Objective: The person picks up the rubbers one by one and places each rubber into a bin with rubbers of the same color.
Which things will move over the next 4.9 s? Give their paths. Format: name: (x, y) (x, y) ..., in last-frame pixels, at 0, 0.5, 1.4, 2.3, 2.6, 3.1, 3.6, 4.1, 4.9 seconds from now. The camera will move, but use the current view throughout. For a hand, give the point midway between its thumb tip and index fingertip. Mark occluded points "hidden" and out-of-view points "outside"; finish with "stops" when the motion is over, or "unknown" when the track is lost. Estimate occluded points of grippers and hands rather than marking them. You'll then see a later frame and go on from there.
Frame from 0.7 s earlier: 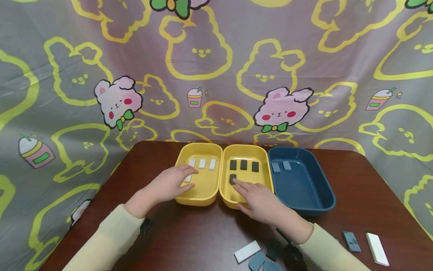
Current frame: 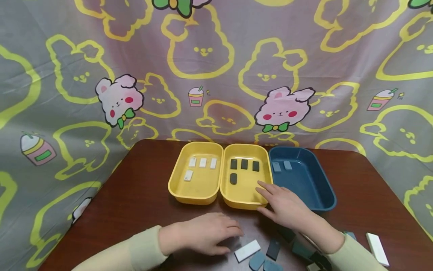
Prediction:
long white eraser: (247, 251) (247, 251) (250, 253) (250, 251) (245, 248) (219, 221) (200, 190) (196, 174) (202, 178)
left hand: (236, 243) (245, 256) (250, 255) (251, 252) (248, 250) (223, 223) (203, 191) (198, 174) (201, 182)
right hand: (257, 200) (271, 201) (279, 202) (280, 201) (276, 201) (252, 203) (229, 203) (217, 204) (218, 204)

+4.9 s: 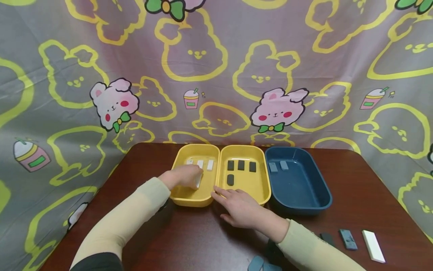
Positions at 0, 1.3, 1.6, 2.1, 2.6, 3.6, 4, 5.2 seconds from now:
rounded blue eraser: (255, 264) (255, 264) (255, 264) (255, 264) (255, 264) (253, 267) (254, 265) (272, 221)
left hand: (198, 184) (199, 182) (198, 181) (204, 169) (237, 183) (270, 201) unknown
right hand: (215, 206) (215, 206) (215, 205) (246, 198) (254, 235) outside outside (269, 226)

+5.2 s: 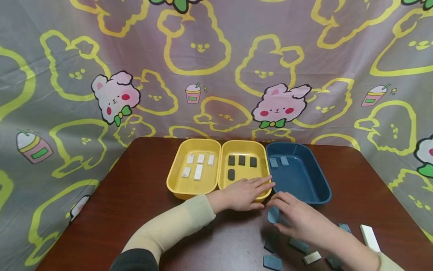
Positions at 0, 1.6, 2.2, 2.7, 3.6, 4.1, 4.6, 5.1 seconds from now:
rounded blue eraser: (273, 215) (295, 163) hidden hidden (297, 163) stops
right hand: (270, 220) (292, 161) (291, 162) (290, 159) (308, 172) (311, 204) (297, 235) (279, 231)

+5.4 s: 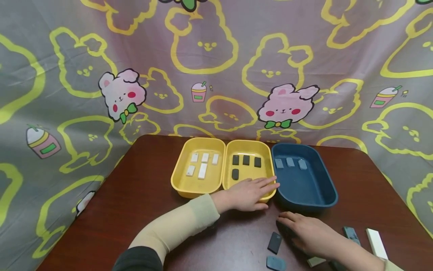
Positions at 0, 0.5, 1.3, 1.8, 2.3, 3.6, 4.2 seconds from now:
black eraser: (286, 227) (287, 227) (293, 226) (297, 213) (278, 183) (247, 175) (248, 175)
left hand: (274, 196) (275, 196) (274, 196) (259, 187) unknown
right hand: (284, 235) (284, 234) (290, 233) (292, 220) (275, 187) (244, 173) (255, 173)

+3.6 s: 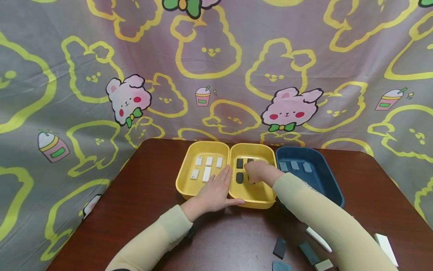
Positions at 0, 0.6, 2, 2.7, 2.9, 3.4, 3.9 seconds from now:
black eraser with small mark: (280, 248) (280, 248) (278, 246) (277, 247) (276, 247) (269, 216) (273, 174)
right hand: (248, 176) (260, 177) (275, 252) (279, 255) (278, 254) (266, 221) (271, 179)

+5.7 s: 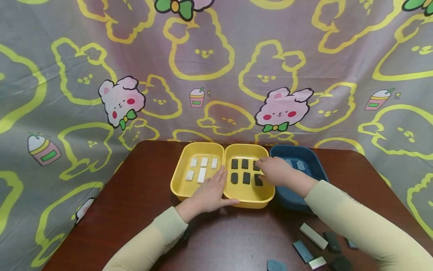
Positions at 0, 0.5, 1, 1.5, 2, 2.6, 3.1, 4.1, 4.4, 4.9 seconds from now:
rectangular blue eraser: (302, 251) (302, 251) (302, 251) (302, 251) (301, 251) (301, 252) (295, 221) (285, 172) (282, 176) (281, 177)
right hand: (259, 174) (284, 178) (303, 223) (297, 254) (296, 253) (293, 256) (290, 227) (283, 176) stops

